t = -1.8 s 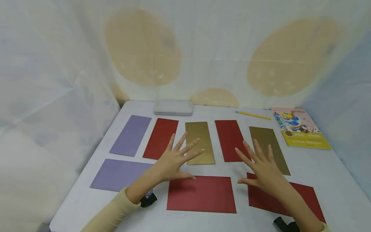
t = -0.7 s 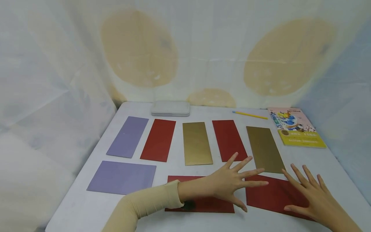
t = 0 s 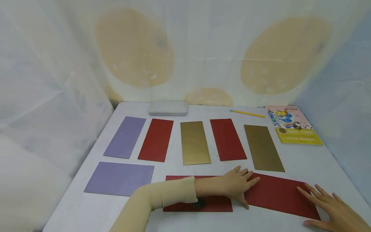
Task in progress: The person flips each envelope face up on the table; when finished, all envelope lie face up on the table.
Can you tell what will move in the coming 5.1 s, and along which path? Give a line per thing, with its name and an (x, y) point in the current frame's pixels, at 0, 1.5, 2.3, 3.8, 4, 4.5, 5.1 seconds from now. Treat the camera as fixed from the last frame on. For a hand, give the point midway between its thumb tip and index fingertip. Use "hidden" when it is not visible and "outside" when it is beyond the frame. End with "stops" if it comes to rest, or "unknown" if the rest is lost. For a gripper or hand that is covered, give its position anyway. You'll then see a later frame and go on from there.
red envelope: (279, 195) (286, 195) (281, 185) (278, 188) (279, 192) (277, 196) (277, 199)
left hand: (255, 194) (257, 194) (255, 179) (251, 175) (250, 178) (248, 184) (246, 197)
right hand: (301, 204) (323, 207) (319, 185) (304, 181) (303, 184) (300, 188) (299, 198)

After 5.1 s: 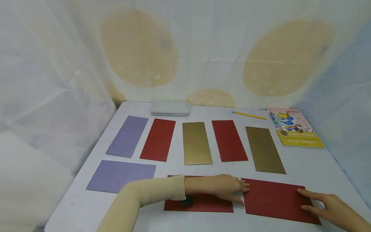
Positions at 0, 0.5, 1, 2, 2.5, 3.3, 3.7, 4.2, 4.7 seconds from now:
red envelope: (199, 195) (199, 195) (199, 195) (199, 195) (199, 195) (199, 195) (199, 194) (198, 190) (195, 182)
left hand: (247, 198) (246, 200) (235, 198) (191, 196) (176, 197) (172, 199) (172, 198) (171, 194) (168, 184)
right hand: (300, 200) (299, 201) (290, 192) (241, 184) (221, 188) (218, 194) (221, 196) (227, 193) (226, 186)

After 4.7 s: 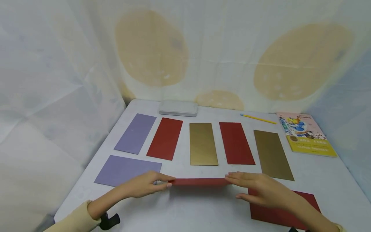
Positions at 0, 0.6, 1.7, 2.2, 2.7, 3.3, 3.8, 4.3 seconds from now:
red envelope: (201, 182) (200, 174) (200, 167) (200, 173) (201, 184) (201, 191) stops
left hand: (174, 183) (175, 171) (174, 160) (175, 164) (174, 173) (175, 178) (175, 179) (176, 186)
right hand: (231, 189) (230, 177) (227, 160) (227, 166) (226, 176) (225, 182) stops

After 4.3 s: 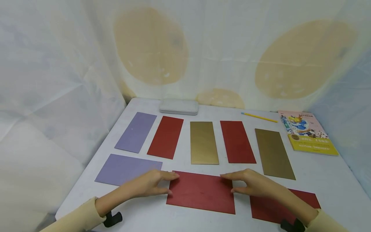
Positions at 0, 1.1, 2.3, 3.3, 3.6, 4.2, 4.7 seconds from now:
left hand: (176, 185) (173, 186) (134, 178) (114, 176) stops
right hand: (226, 184) (223, 185) (180, 167) (153, 165) (149, 166) (151, 171) (151, 172)

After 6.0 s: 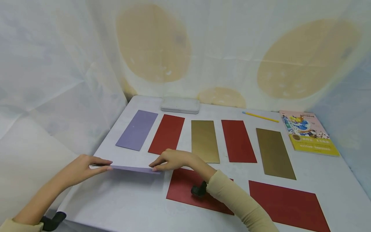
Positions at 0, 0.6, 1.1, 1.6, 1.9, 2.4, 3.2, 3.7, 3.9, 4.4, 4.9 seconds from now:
purple envelope: (133, 169) (135, 163) (133, 158) (134, 156) (135, 156) (134, 164) (134, 173) stops
left hand: (112, 166) (115, 158) (108, 150) (113, 148) (116, 148) (116, 153) (119, 160) (119, 162) (119, 162) (118, 170) (119, 169)
right hand: (153, 169) (150, 166) (154, 157) (156, 151) (157, 150) (157, 157) (158, 166) (159, 167) (160, 168) (159, 173) (159, 175)

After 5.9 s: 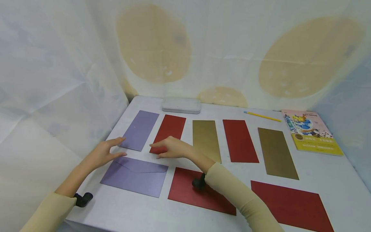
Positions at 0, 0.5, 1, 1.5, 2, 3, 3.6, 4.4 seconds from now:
left hand: (126, 147) (132, 143) (136, 144) (136, 145) (137, 144) (134, 142) (134, 141) (127, 138)
right hand: (154, 153) (151, 137) (149, 134) (148, 135) (148, 135) (156, 122) (154, 117) (148, 118)

